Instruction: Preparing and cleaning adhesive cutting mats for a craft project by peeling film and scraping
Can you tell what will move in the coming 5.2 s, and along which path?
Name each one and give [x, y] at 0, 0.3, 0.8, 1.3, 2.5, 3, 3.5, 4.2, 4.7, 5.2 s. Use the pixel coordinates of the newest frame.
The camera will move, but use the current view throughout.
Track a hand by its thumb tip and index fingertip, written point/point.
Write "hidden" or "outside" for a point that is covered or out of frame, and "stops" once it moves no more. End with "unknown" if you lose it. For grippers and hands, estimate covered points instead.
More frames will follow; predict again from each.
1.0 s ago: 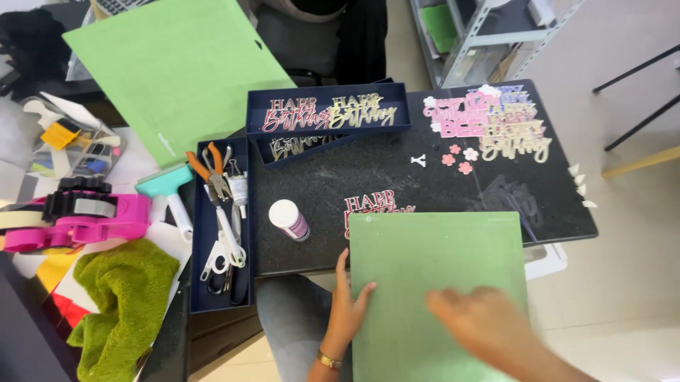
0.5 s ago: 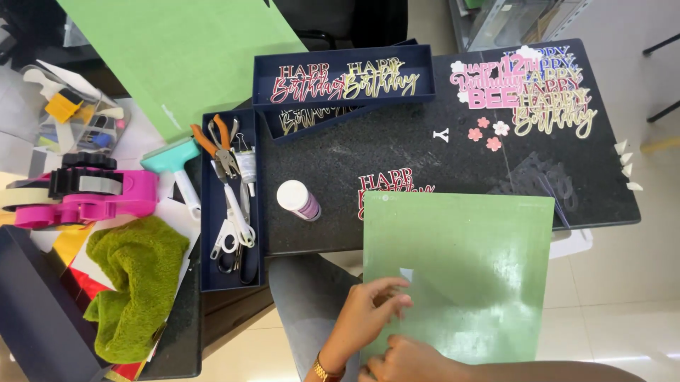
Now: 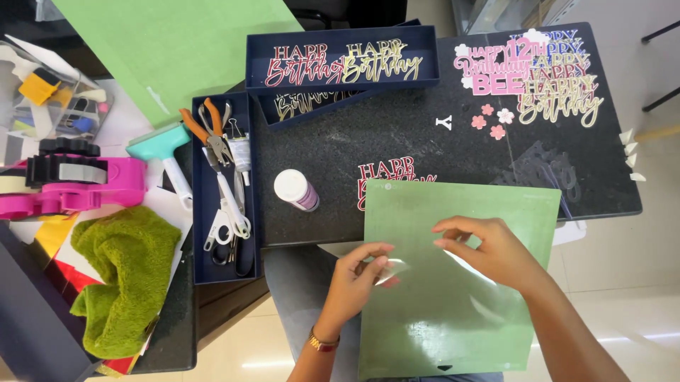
green cutting mat: [455, 278] [455, 278] [455, 278] [455, 278] [455, 278] [455, 278] [455, 278] [455, 278] [451, 276] [485, 317]
clear plastic film sheet: [438, 282] [426, 248] [420, 233] [414, 228] [412, 228] [415, 230] [417, 229] [421, 229] [420, 240] [470, 284]
left hand: [384, 258]/[394, 251] [376, 226]/[373, 217] [379, 218]/[372, 205] [378, 216]/[372, 202] [376, 217]/[371, 201] [377, 218]/[370, 202] [377, 217]/[367, 199] [421, 227]/[401, 194] [380, 279]/[364, 265] [384, 341]/[391, 317]
right hand: [439, 243]/[433, 236] [421, 212]/[415, 201] [413, 205]/[411, 195] [410, 203]/[408, 194] [407, 199]/[407, 192] [406, 199]/[414, 193] [404, 202]/[428, 174] [418, 232]/[428, 190] [422, 235]/[430, 196] [468, 307]/[528, 262]

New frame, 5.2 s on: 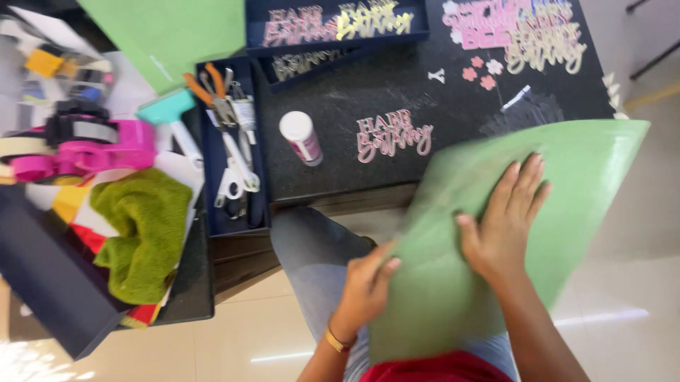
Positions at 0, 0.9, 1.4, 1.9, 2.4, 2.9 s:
green cutting mat: [483, 244] outside outside outside outside outside
green cutting mat: [165, 30] [165, 30] [165, 30] [165, 30] outside outside
clear plastic film sheet: [467, 196] outside outside outside outside outside
left hand: [393, 259]/[398, 238] [145, 110]/[128, 72] outside outside outside outside
right hand: [467, 216]/[518, 168] outside outside outside outside outside

